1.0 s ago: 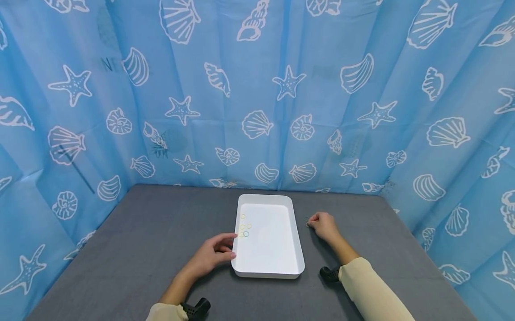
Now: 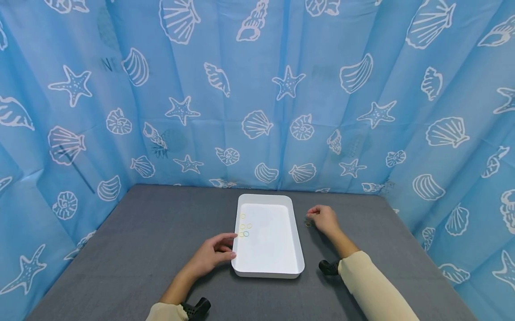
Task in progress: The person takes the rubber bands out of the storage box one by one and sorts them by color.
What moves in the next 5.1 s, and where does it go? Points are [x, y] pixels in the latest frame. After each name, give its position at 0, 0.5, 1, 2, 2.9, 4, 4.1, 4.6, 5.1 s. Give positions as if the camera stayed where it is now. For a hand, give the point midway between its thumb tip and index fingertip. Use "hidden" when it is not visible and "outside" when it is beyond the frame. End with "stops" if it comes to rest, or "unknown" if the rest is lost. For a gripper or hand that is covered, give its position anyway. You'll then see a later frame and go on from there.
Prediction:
right hand: [314, 215] [300, 202] [282, 200] [255, 220] [256, 228] [262, 219] [263, 218] [262, 225] [261, 228]

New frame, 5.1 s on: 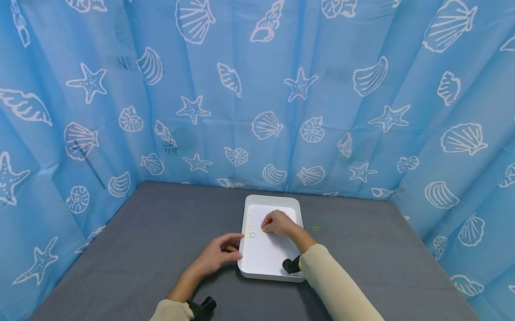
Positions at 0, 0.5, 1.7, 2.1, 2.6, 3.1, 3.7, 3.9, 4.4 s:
yellow rubber band: [262, 229] [264, 228] [297, 220] [311, 227] [319, 232] [322, 232] stops
right hand: [268, 230] [271, 226] [302, 217] [317, 225] [326, 231] [328, 232] [328, 229] [329, 229] [329, 221]

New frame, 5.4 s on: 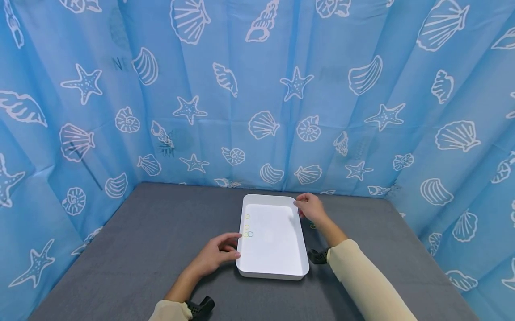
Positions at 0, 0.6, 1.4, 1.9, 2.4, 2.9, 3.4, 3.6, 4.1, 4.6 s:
yellow rubber band: [248, 217] [248, 217] [248, 217] [248, 217] [247, 217] [249, 223] [252, 225] [254, 225] [257, 223] [265, 217]
right hand: [300, 201] [280, 203] [259, 215] [255, 216] [253, 217] [255, 224] [258, 226] [259, 225] [262, 223] [270, 215]

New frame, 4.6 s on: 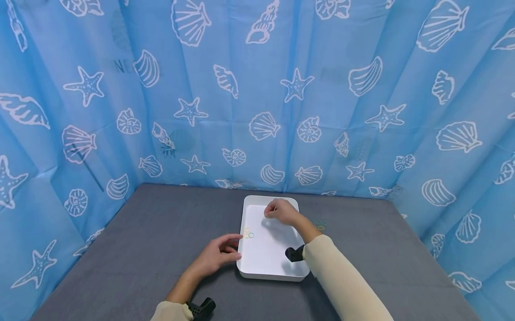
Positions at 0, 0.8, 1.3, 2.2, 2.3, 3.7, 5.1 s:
yellow rubber band: [266, 218] [286, 211] [302, 218] [322, 232] [322, 232] [328, 228] [328, 228]
right hand: [271, 216] [291, 208] [307, 214] [329, 230] [330, 231] [334, 228] [324, 207]

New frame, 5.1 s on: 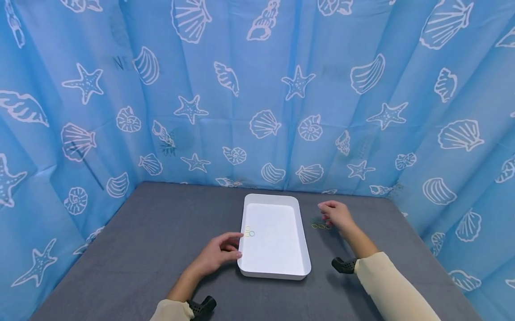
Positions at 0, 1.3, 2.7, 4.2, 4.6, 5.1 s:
green rubber band: [252, 234] [252, 234] [252, 234] [258, 234] [261, 230] [274, 222]
right hand: [325, 206] [271, 223] [257, 236] [263, 234] [268, 230] [279, 221]

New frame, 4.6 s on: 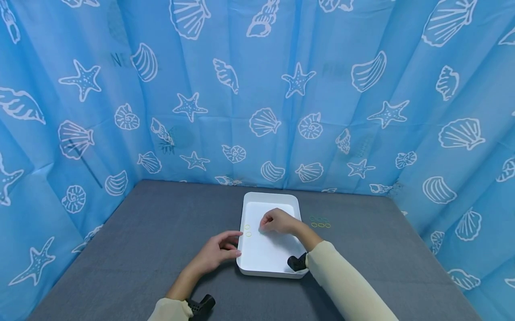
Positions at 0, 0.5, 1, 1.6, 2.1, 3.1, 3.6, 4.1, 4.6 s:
green rubber band: [261, 229] [273, 221] [291, 216] [310, 219] [320, 223] [332, 221] stops
right hand: [267, 228] [279, 220] [297, 214] [316, 217] [326, 220] [337, 219] stops

